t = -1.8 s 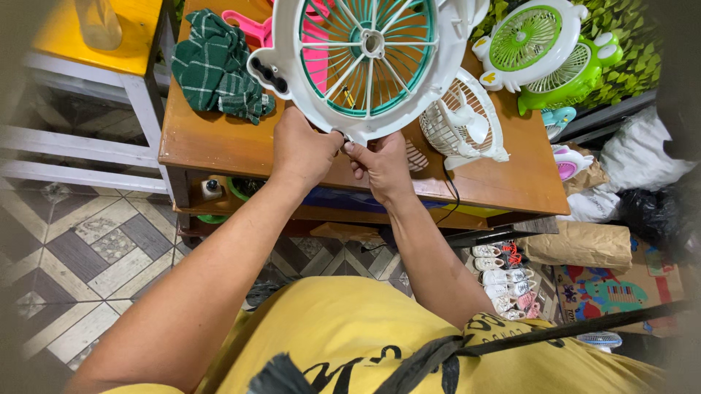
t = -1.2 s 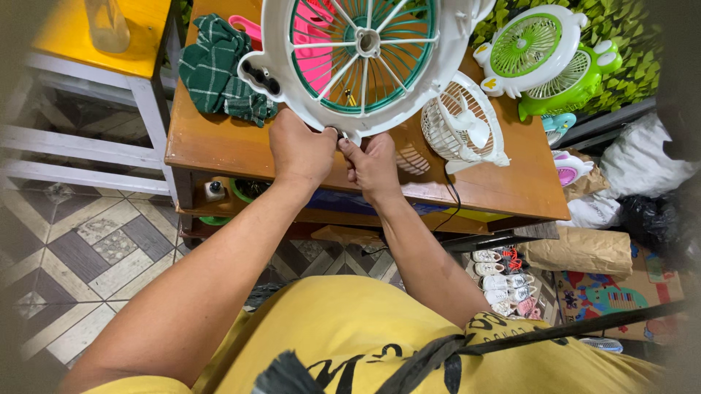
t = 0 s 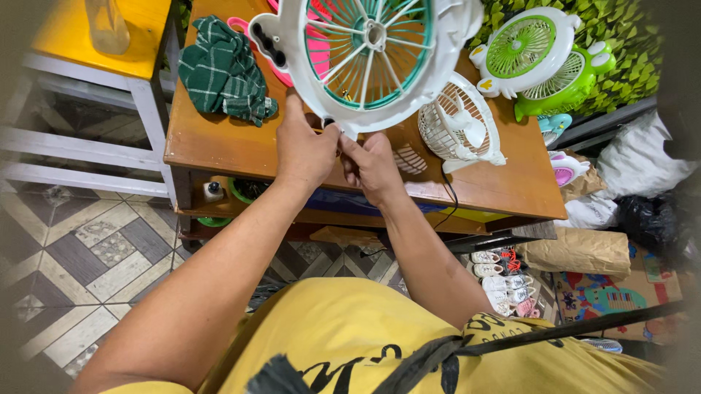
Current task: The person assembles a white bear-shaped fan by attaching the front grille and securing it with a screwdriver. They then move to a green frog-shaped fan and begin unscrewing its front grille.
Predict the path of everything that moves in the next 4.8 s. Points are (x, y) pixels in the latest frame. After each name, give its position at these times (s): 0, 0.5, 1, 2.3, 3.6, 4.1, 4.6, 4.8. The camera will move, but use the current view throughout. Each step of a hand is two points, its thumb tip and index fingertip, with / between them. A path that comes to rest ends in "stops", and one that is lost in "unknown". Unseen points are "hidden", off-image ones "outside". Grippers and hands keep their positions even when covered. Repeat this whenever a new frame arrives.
white bear-shaped front cover with teal grille: (372, 39) (346, 47) (359, 52) (374, 68) (369, 68) (391, 59) (428, 64) (457, 87)
left hand: (335, 122)/(316, 96) (313, 123)/(296, 89) (312, 124)/(301, 89) (283, 97)/(297, 77) (291, 109)/(297, 89) (358, 137)/(391, 110) (398, 123)/(429, 103) (412, 141)/(449, 122)
right hand: (343, 136)/(343, 153) (350, 142)/(348, 132) (385, 101)/(374, 104) (365, 129)/(352, 128) (368, 128)/(361, 126) (404, 115)/(397, 109) (414, 115)/(371, 97) (403, 95)/(366, 74)

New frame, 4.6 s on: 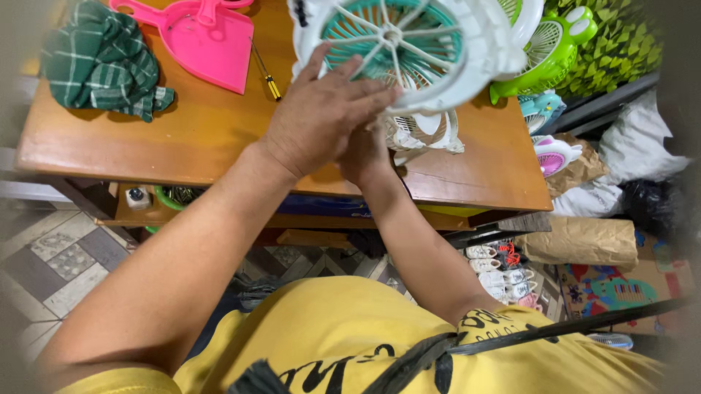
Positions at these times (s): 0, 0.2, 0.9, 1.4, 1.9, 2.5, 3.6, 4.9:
white bear-shaped front cover with teal grille: (400, 44) (433, 69) outside (429, 23) (401, 69) (382, 71) (378, 69) (374, 73)
left hand: (369, 113)/(400, 89) (383, 132)/(419, 110) (345, 36)/outside (387, 65)/(384, 38) (388, 96)/(354, 69) (362, 127)/(354, 104) (361, 131)/(354, 107) (359, 136)/(353, 111)
right hand: (392, 101)/(344, 84) (379, 79)/(337, 59) (405, 72)/(393, 60) (467, 90)/(458, 67) (462, 127)/(450, 119) (440, 122)/(431, 122) (433, 117)/(421, 112) (427, 127)/(423, 125)

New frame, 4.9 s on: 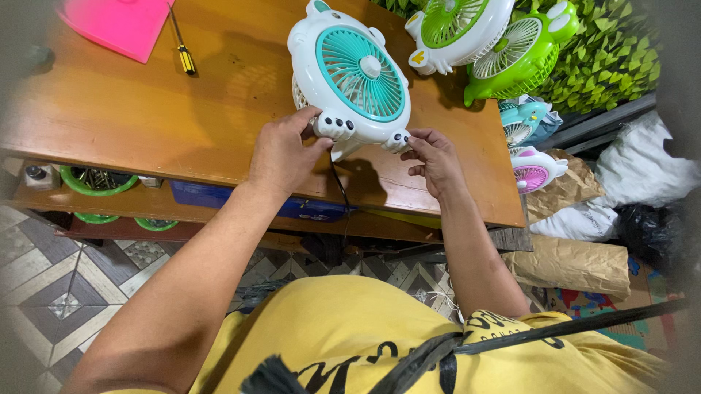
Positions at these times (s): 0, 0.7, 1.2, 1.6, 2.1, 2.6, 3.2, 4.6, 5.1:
white bear-shaped front cover with teal grille: (354, 77) (345, 75) (337, 77) (338, 80) (357, 93) (371, 95) (366, 101) (328, 92) (315, 99)
white fan body with rear cage: (343, 107) (343, 107) (343, 107) (343, 107) (343, 107) (358, 100) (352, 91) (349, 39) (337, 49)
left hand: (331, 145)/(324, 117) (325, 134)/(319, 109) (304, 121)/(303, 116) (300, 109)/(305, 126) (345, 134)/(319, 124) (319, 58)/(315, 71) (312, 79)/(305, 92) (282, 54)/(298, 68) (267, 64)/(263, 71)
right hand: (412, 138)/(409, 135) (393, 149)/(401, 123) (404, 137)/(397, 126) (409, 131)/(400, 119) (419, 136)/(406, 138) (423, 94)/(404, 101) (417, 83)/(406, 87) (344, 132)/(356, 112) (363, 156)/(372, 130)

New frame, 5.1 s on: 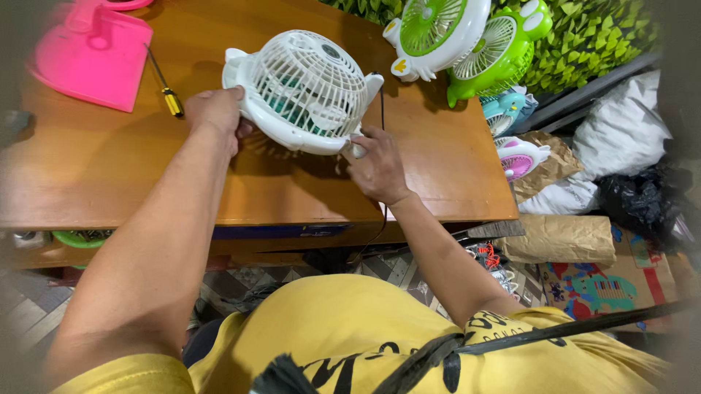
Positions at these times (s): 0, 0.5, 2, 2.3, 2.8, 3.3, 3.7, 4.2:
white bear-shaped front cover with teal grille: (294, 116) (328, 64) (397, 48) (387, 110) (375, 148) (381, 160) (366, 163) (347, 163)
white fan body with rear cage: (309, 85) (341, 15) (416, 20) (404, 76) (397, 126) (402, 144) (389, 150) (367, 150)
left hand: (239, 86)/(236, 93) (280, 22)/(256, 21) (315, 31)/(320, 8) (315, 83)/(339, 68) (319, 134)/(335, 124) (330, 120)/(322, 111) (332, 141)/(322, 138) (297, 130)/(293, 131)
right hand: (350, 166)/(356, 140) (385, 80)/(392, 66) (418, 98)/(442, 81) (408, 148)/(427, 131) (407, 181)/(416, 168) (439, 173)/(438, 170) (418, 186)/(417, 178) (395, 177)/(388, 178)

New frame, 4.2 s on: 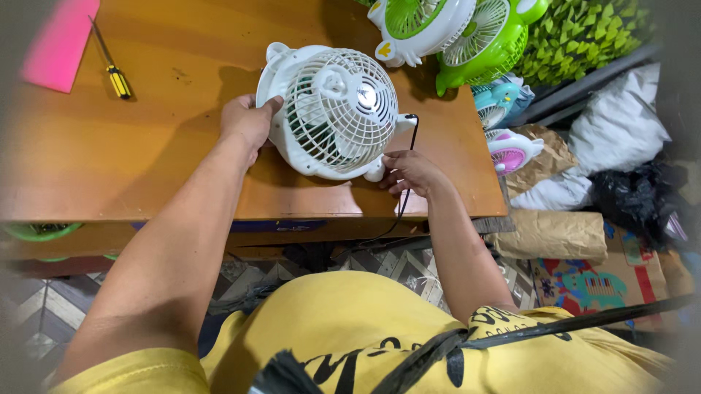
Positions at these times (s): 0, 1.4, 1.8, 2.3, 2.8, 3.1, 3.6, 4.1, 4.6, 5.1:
white bear-shaped front cover with teal grille: (318, 120) (300, 126) (300, 126) (300, 126) (300, 126) (300, 126) (300, 126) (300, 126) (396, 114) (386, 126)
white fan body with rear cage: (340, 107) (330, 115) (330, 115) (330, 115) (330, 115) (330, 115) (330, 115) (330, 115) (421, 109) (412, 121)
small metal screw: hidden hidden (311, 97) (299, 109) (285, 122) (310, 130) (350, 134) hidden hidden hidden
left hand: (280, 99)/(277, 103) (170, 99)/(164, 89) (171, 98)/(166, 89) (182, 96)/(177, 88) (226, 110)/(226, 104) (264, 119)/(264, 113) (345, 131)/(352, 139) (374, 136)/(375, 143) (369, 144)/(362, 124) (342, 131)/(338, 115)
right hand: (384, 158)/(378, 160) (316, 94)/(334, 76) (314, 91)/(311, 91) (270, 114)/(268, 108) (289, 122)/(290, 118) (317, 135)/(317, 129) (356, 137)/(354, 131) (389, 137)/(395, 133) (393, 138)/(392, 134) (372, 119)/(370, 113)

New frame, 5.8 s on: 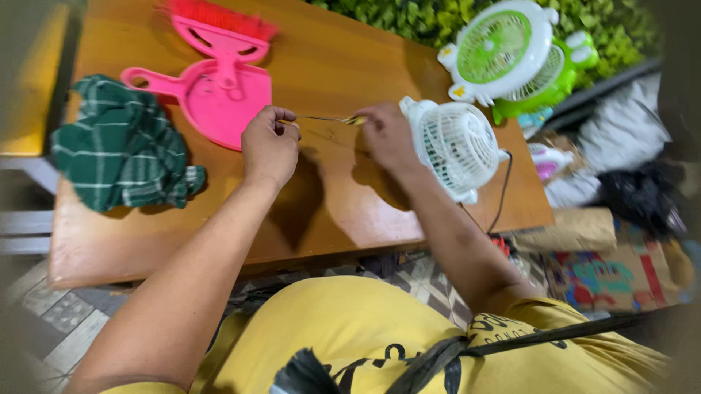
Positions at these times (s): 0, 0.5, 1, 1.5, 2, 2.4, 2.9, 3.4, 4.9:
white bear-shaped front cover with teal grille: (436, 153) (405, 138) (400, 134) (401, 131) (401, 129) (400, 131) (406, 133) (405, 132) (350, 125)
white fan body with rear cage: (460, 146) (429, 132) (421, 127) (422, 126) (422, 123) (422, 125) (426, 129) (424, 129) (373, 113)
yellow and black screwdriver: (350, 120) (472, 129) (473, 122) (480, 123) (476, 114) (486, 117) (465, 127) (476, 135) (364, 102)
left hand: (293, 126)/(292, 121) (384, 161)/(362, 133) (370, 146)/(358, 131) (367, 142)/(359, 132) (365, 140)/(357, 131) (364, 143)/(356, 134) (366, 145)/(360, 135) (368, 149)/(360, 138) (314, 123)/(312, 106)
right hand: (366, 120)/(359, 112) (456, 123)/(456, 121) (421, 110)/(422, 104) (409, 102)/(411, 98) (412, 108)/(419, 88) (411, 110)/(421, 98) (406, 107)/(401, 93) (407, 120)/(394, 96) (335, 88)/(290, 55)

